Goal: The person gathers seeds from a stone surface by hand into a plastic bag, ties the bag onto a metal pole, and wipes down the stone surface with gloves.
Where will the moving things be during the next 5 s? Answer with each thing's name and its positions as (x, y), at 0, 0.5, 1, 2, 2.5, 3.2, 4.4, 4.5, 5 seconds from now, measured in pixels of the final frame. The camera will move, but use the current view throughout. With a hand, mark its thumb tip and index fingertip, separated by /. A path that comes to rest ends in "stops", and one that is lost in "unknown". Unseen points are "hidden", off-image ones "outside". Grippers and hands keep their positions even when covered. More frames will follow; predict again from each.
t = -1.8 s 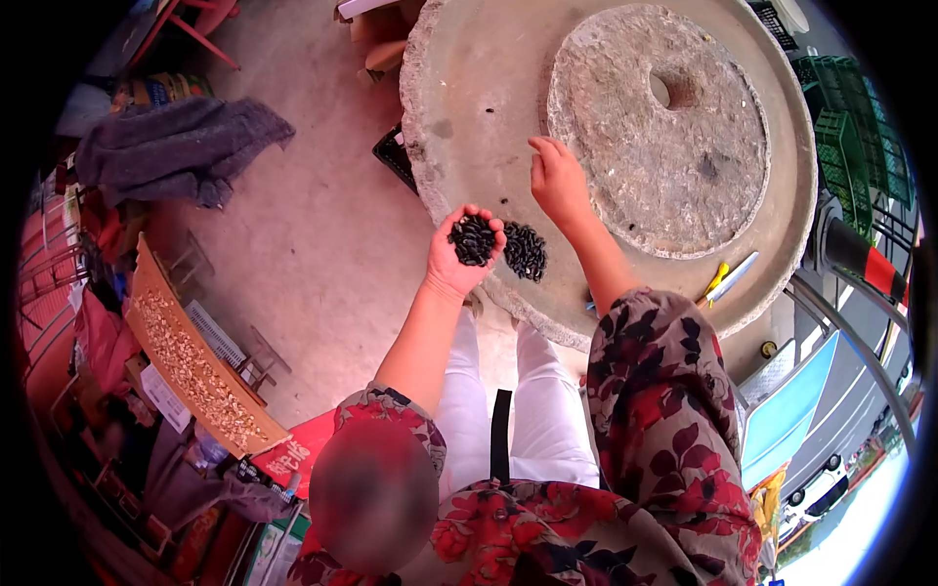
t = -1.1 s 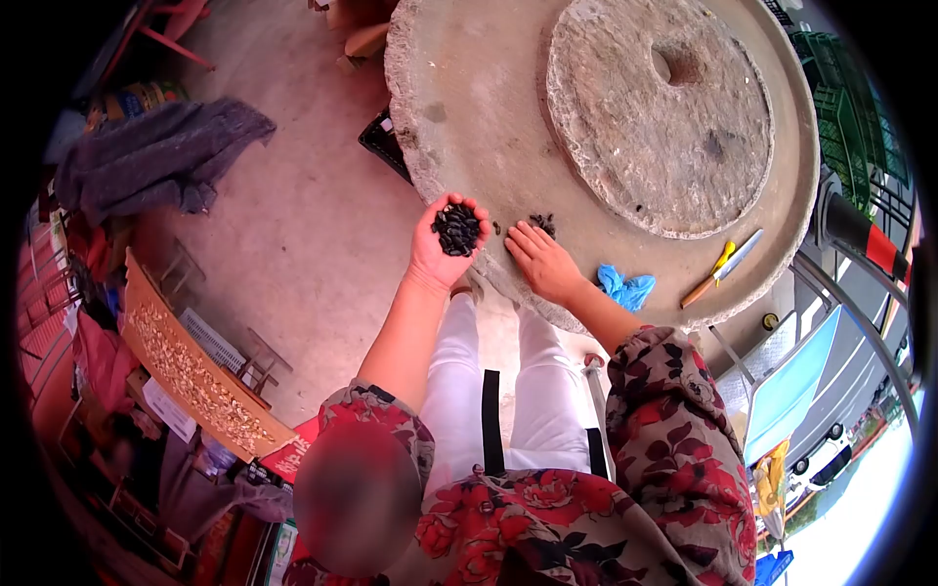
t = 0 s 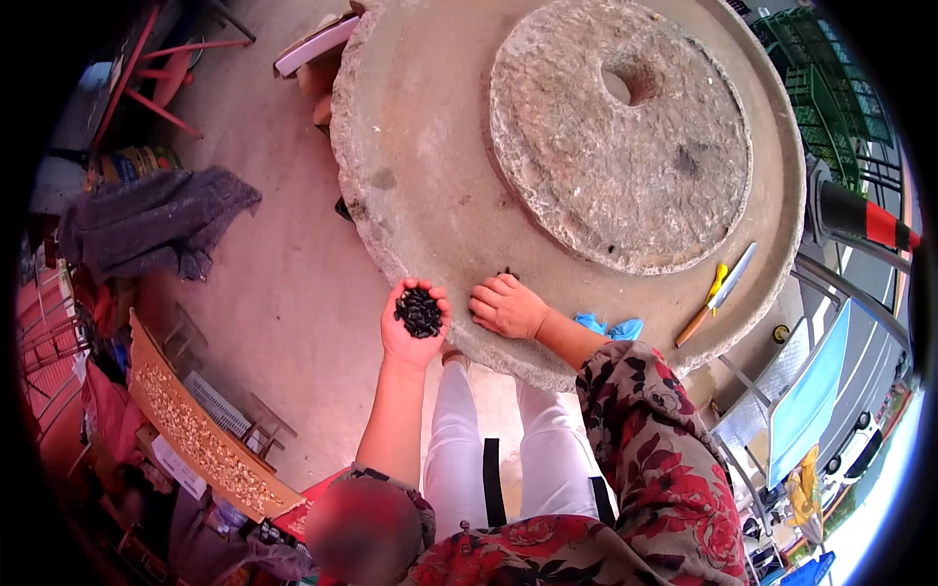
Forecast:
handful of black seeds: (418, 312) (425, 319) (463, 343) (453, 506) outside outside outside outside outside
pile of black seeds: (507, 277) (513, 283) (567, 365) hidden hidden hidden hidden hidden hidden
left hand: (403, 282)/(408, 286) (411, 288)/(417, 293) (435, 306)/(442, 312) (385, 472)/(428, 401) outside outside outside outside outside
right hand: (478, 318)/(476, 304) (476, 308)/(489, 302) (585, 276)/(573, 304) (497, 505)/(447, 453) outside outside outside outside outside

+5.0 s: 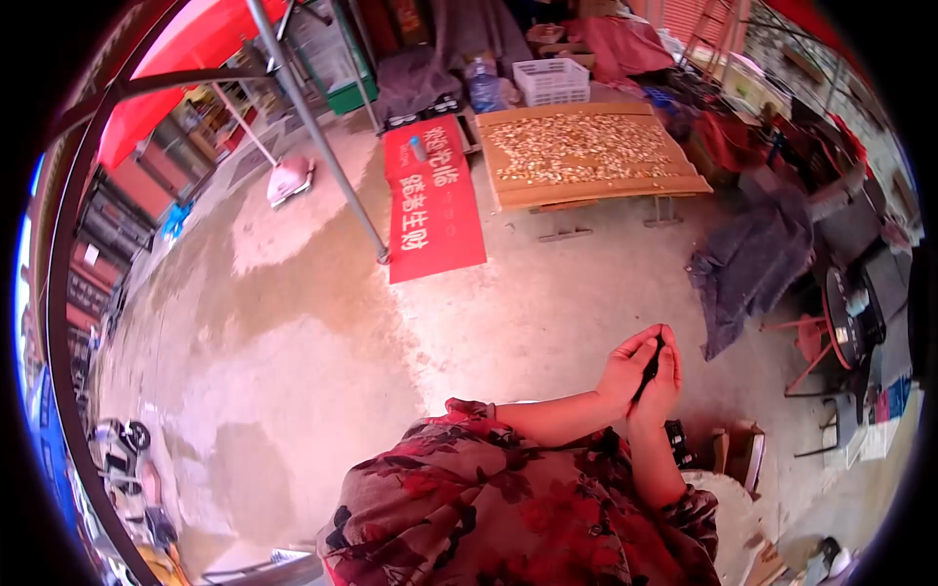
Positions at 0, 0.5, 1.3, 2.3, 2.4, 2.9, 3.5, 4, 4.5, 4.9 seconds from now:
handful of black seeds: (648, 371) (516, 314) (456, 237) (403, 188) (390, 197) (358, 235) (352, 221) (354, 218) (360, 212) (379, 166)
left hand: (651, 341)/(659, 329) (503, 289)/(507, 275) (437, 220)/(441, 211) (382, 184)/(378, 182) (372, 196)/(368, 193) (339, 246)/(333, 244) (334, 228)/(330, 225) (337, 224)/(333, 220) (342, 217)/(338, 214) (362, 169)/(358, 167)
right hand: (670, 348)/(663, 329) (516, 282)/(505, 279) (447, 211)/(438, 213) (389, 178)/(381, 185) (377, 185)/(368, 193) (338, 228)/(331, 242) (335, 211)/(329, 221) (340, 208)/(333, 217) (344, 203)/(338, 212) (366, 158)/(359, 165)

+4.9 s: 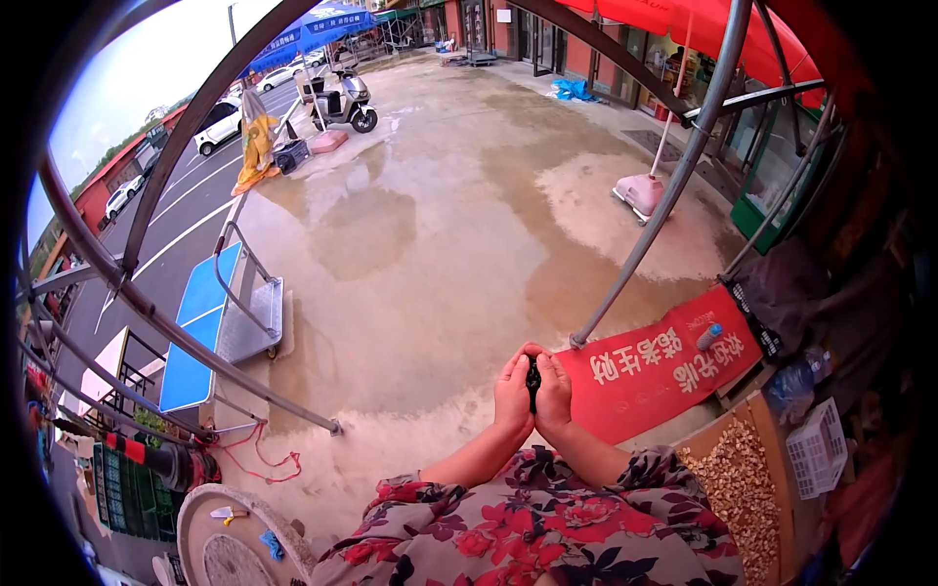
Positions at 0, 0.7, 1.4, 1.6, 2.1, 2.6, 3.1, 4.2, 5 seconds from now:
handful of black seeds: (533, 379) (531, 395) (531, 384) (543, 381) (548, 379) (545, 384) (526, 385) (415, 496) outside
left hand: (522, 357)/(532, 346) (516, 371)/(522, 359) (529, 360)/(538, 351) (542, 359)/(551, 350) (547, 353)/(558, 345) (541, 362)/(550, 352) (515, 363)/(521, 351) (393, 490)/(399, 477) outside
right hand: (543, 355)/(529, 349) (533, 369)/(522, 363) (542, 361)/(533, 352) (555, 360)/(545, 352) (560, 355)/(552, 347) (555, 362)/(546, 354) (535, 360)/(520, 354) (403, 476)/(385, 479) outside

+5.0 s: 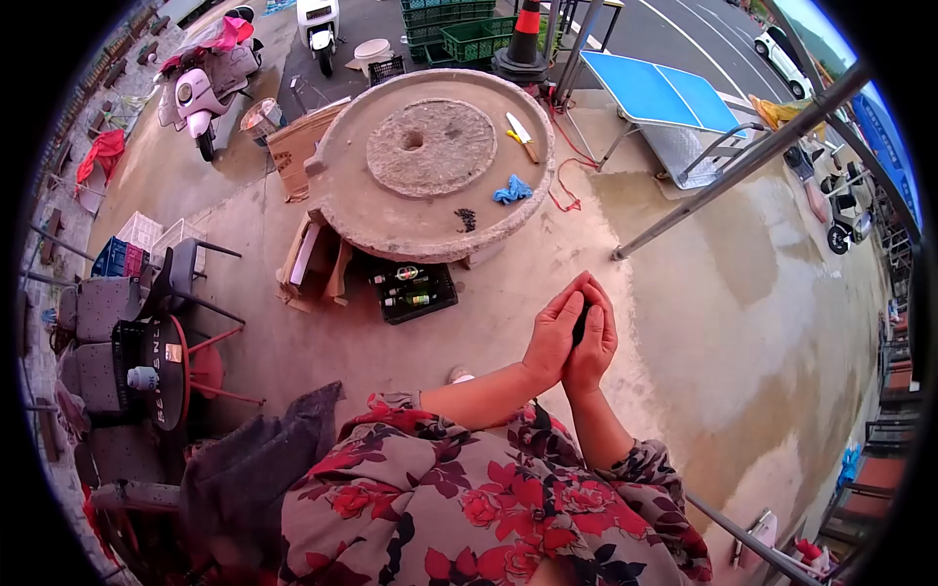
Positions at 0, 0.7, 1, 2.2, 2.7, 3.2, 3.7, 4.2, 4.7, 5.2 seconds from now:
handful of black seeds: (580, 324) (498, 188) (542, 181) (645, 463) (644, 400) (638, 371) (547, 290) (441, 196) (406, 155) (419, 173)
left hand: (576, 296)/(586, 278) (484, 170)/(491, 162) (543, 187)/(549, 194) (668, 448)/(676, 458) (664, 374)/(675, 384) (659, 351)/(671, 360) (553, 266)/(565, 267) (442, 181)/(454, 180) (406, 145)/(416, 143) (415, 165)/(423, 164)
right hand: (600, 306)/(586, 289) (505, 181)/(494, 173) (573, 158)/(564, 150) (666, 478)/(676, 462) (672, 411)/(675, 393) (664, 377)/(668, 360) (566, 278)/(558, 266) (452, 181)/(446, 177) (414, 143)/(407, 142) (425, 159)/(418, 159)

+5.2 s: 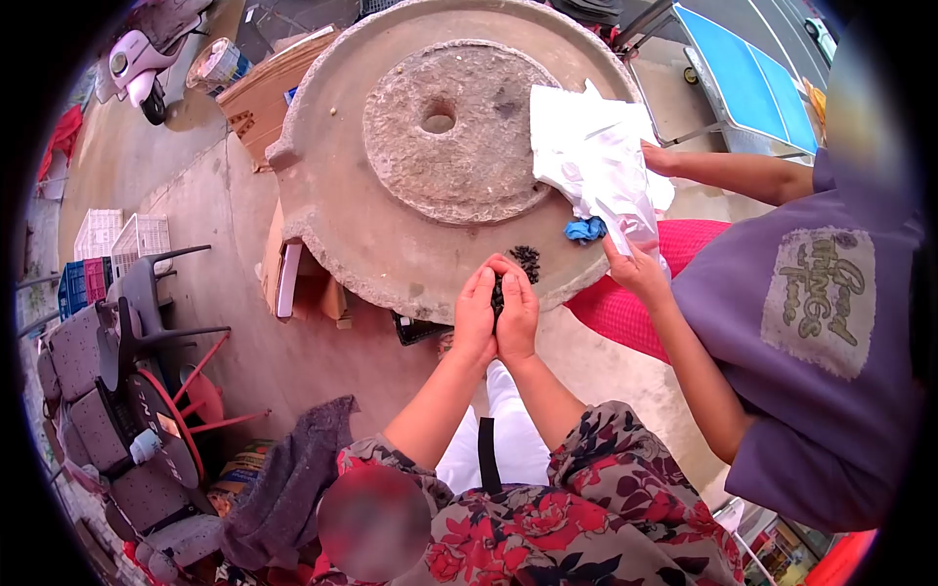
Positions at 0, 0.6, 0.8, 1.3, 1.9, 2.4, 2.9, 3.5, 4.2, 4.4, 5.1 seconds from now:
handful of black seeds: (497, 297) (425, 326) (383, 338) (411, 353) (451, 351) (495, 351) (540, 323) hidden hidden hidden (492, 192)
left hand: (484, 270)/(498, 259) (389, 308)/(402, 294) (336, 330)/(351, 314) (375, 345)/(391, 331) (427, 342)/(448, 327) (484, 338)/(505, 324) (532, 300)/(546, 305) (420, 307)/(443, 308) (458, 287)/(456, 278) (490, 275)/(486, 259) (508, 264)/(504, 265)
right hand: (511, 275)/(494, 265) (407, 313)/(394, 304) (353, 337)/(340, 326) (394, 356)/(381, 341) (451, 357)/(437, 340) (508, 357)/(494, 336) (551, 317)/(539, 302) (464, 359)/(457, 349) (512, 250)/(517, 233) (514, 267)/(513, 248) (505, 275)/(510, 262)

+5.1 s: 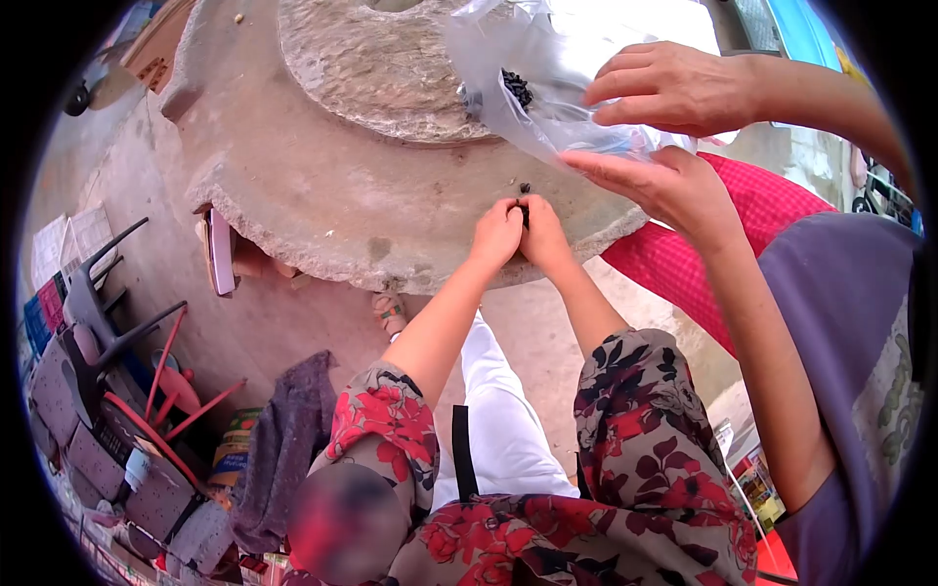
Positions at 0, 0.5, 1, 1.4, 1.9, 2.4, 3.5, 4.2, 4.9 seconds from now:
small bunch of black seeds: (523, 212) (440, 236) (427, 255) (420, 258) (437, 256) (415, 255) (416, 254) (415, 254) (408, 250)
left hand: (520, 206)/(511, 204) (437, 204)/(443, 220) (422, 223)/(429, 241) (415, 226)/(422, 243) (423, 224)/(433, 236) (402, 224)/(412, 238) (403, 228)/(416, 237) (401, 228)/(412, 238) (393, 225)/(405, 232)
right hand: (515, 221)/(522, 201) (520, 194)/(528, 179) (522, 219)/(538, 206) (478, 235)/(479, 229) (426, 268)/(431, 243) (458, 244)/(471, 225) (518, 224)/(515, 220) (479, 218)/(477, 212) (460, 235)/(460, 226)

